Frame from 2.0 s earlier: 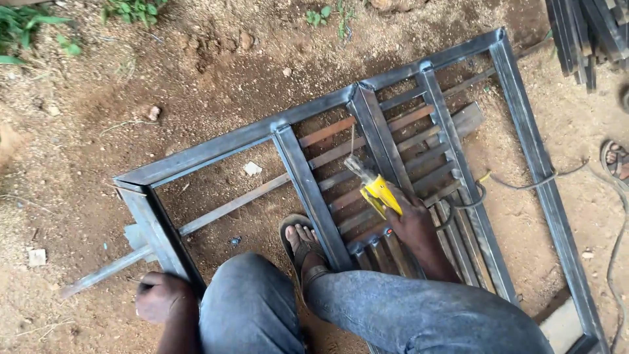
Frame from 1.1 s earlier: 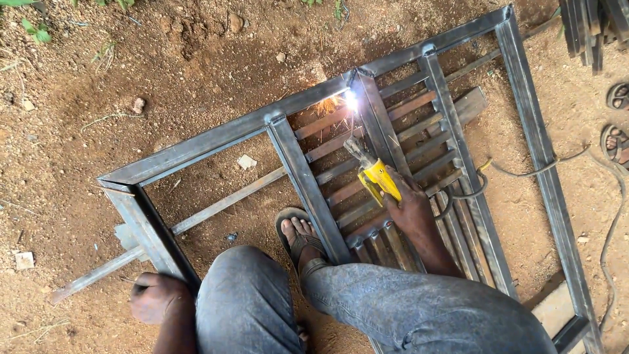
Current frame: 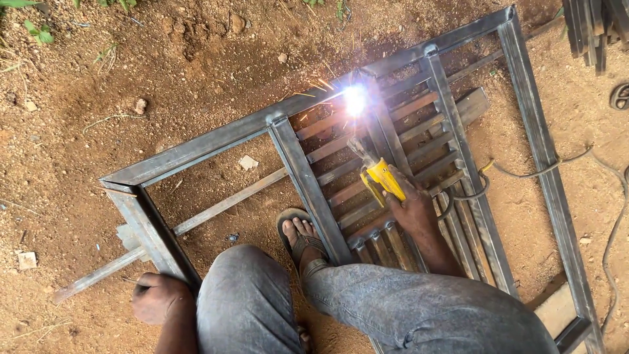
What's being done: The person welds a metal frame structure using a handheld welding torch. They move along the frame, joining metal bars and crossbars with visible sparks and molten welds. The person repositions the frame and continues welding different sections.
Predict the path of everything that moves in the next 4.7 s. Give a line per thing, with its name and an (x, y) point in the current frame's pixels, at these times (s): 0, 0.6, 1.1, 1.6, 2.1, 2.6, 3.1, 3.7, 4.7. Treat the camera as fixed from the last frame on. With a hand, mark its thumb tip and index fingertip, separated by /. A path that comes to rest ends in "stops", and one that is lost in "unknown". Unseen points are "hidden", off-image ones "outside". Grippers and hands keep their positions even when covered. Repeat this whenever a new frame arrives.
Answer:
yellow welding electrode holder: (378, 175) (378, 175) (379, 177) (379, 176) (379, 176) (379, 177) (379, 177) (383, 183) (385, 192)
right hand: (388, 196)/(392, 168) (387, 195)/(391, 168) (389, 198)/(393, 171) (388, 197)/(392, 172) (389, 197)/(392, 173) (389, 197)/(393, 171) (389, 195)/(391, 171) (395, 204)/(397, 179) (397, 211)/(397, 189)

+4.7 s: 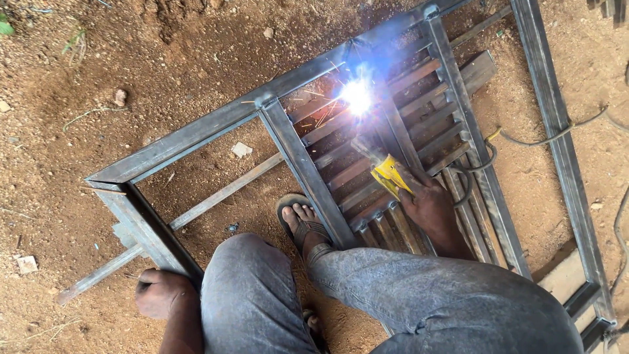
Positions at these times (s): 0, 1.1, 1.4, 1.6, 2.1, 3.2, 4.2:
yellow welding electrode holder: (386, 171) (387, 172) (385, 172) (385, 172) (385, 171) (386, 172) (394, 189)
right hand: (399, 191)/(399, 167) (400, 193)/(398, 169) (398, 193)/(398, 169) (398, 193)/(399, 170) (397, 192)/(398, 171) (399, 191)/(399, 171) (407, 212)/(406, 188)

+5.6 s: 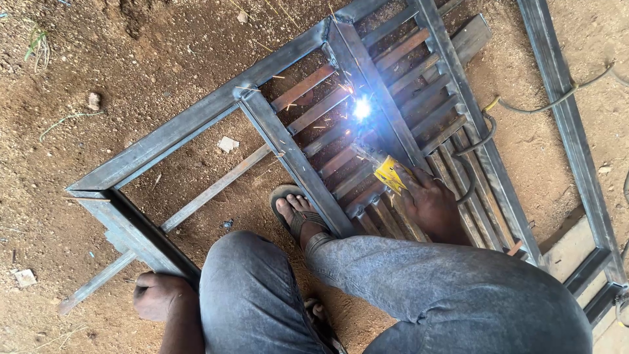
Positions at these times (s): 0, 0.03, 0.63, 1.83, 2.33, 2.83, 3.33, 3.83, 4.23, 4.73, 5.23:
yellow welding electrode holder: (388, 172) (388, 172) (389, 172) (391, 172) (400, 186) stops
right hand: (403, 195)/(398, 168) (403, 195)/(398, 168) (402, 193)/(399, 167) (405, 192)/(402, 166) (417, 204)/(412, 177) (415, 206)/(414, 182) stops

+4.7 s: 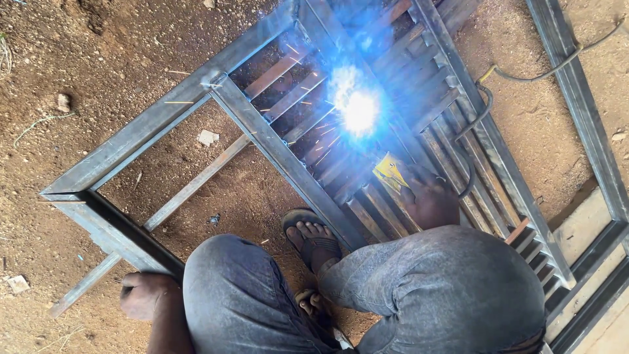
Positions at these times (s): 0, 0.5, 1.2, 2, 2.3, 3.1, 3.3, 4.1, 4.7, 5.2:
yellow welding electrode holder: (388, 170) (390, 169) (391, 169) (388, 170) (389, 167) (389, 169) (390, 172) (390, 168) (401, 188) (400, 183)
right hand: (404, 188)/(400, 166) (403, 189)/(400, 166) (405, 190)/(402, 168) (401, 190)/(398, 169) (404, 190)/(403, 166) (405, 189)/(404, 167) (402, 193)/(399, 171) (404, 188)/(402, 164) (415, 207)/(416, 186) (415, 202)/(415, 180)

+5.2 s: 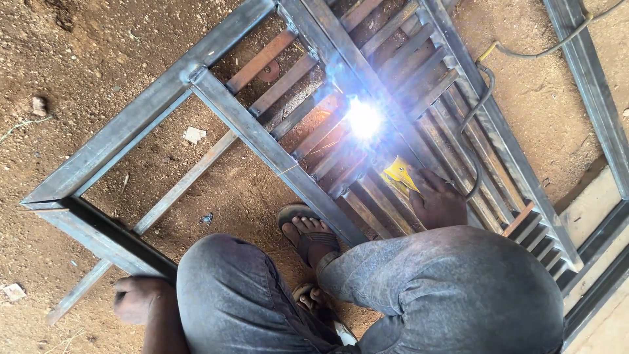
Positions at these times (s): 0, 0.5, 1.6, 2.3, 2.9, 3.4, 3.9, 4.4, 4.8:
yellow welding electrode holder: (397, 173) (397, 173) (399, 172) (400, 171) (403, 172) (453, 157) (394, 97) (168, 160) (93, 197)
short thin welding rod: hidden hidden hidden hidden hidden hidden (36, 301) (111, 224) (142, 251)
left hand: (114, 281)/(137, 282) (112, 283)/(134, 281) (112, 281)/(137, 280) (114, 282)/(137, 280) (114, 280)/(138, 280) (122, 281)/(142, 280) (67, 315)/(54, 308) (107, 256)/(117, 246) (133, 276)/(143, 274)
right hand: (413, 193)/(412, 170) (413, 193)/(411, 169) (413, 195)/(411, 169) (413, 195)/(413, 171) (415, 191)/(415, 167) (449, 179)/(453, 149) (388, 146)/(390, 105) (178, 161)/(154, 153) (125, 223)/(83, 180)

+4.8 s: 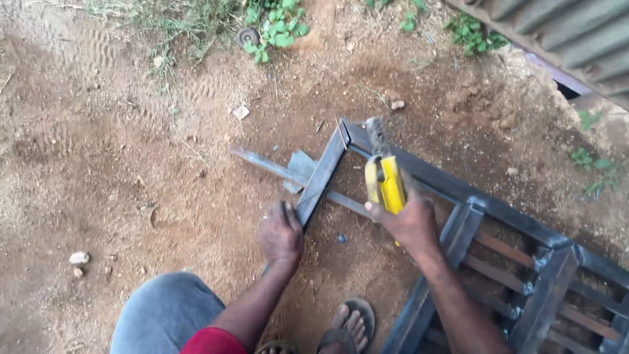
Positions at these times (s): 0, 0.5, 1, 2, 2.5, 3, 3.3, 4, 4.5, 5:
yellow welding electrode holder: (384, 177) (371, 168) (369, 178) (364, 184) (392, 186) (396, 187) (443, 201) (383, 172) stops
short thin welding rod: (309, 201) (310, 196) (304, 198) (305, 195) (306, 192) (312, 194) (315, 195) (324, 197) stops
left hand: (288, 202)/(284, 205) (289, 204)/(286, 208) (285, 206)/(281, 211) (261, 208)/(258, 210) (288, 208)/(282, 211) (279, 210)/(271, 205) (317, 221)/(312, 224) (305, 207)/(302, 215) (306, 205)/(301, 210) (307, 203)/(301, 209)
right hand: (369, 205)/(394, 167) (355, 195)/(385, 156) (351, 207)/(386, 171) (348, 220)/(375, 180) (371, 226)/(405, 184) (375, 227)/(412, 187) (422, 227)/(447, 193) (364, 198)/(400, 161) stops

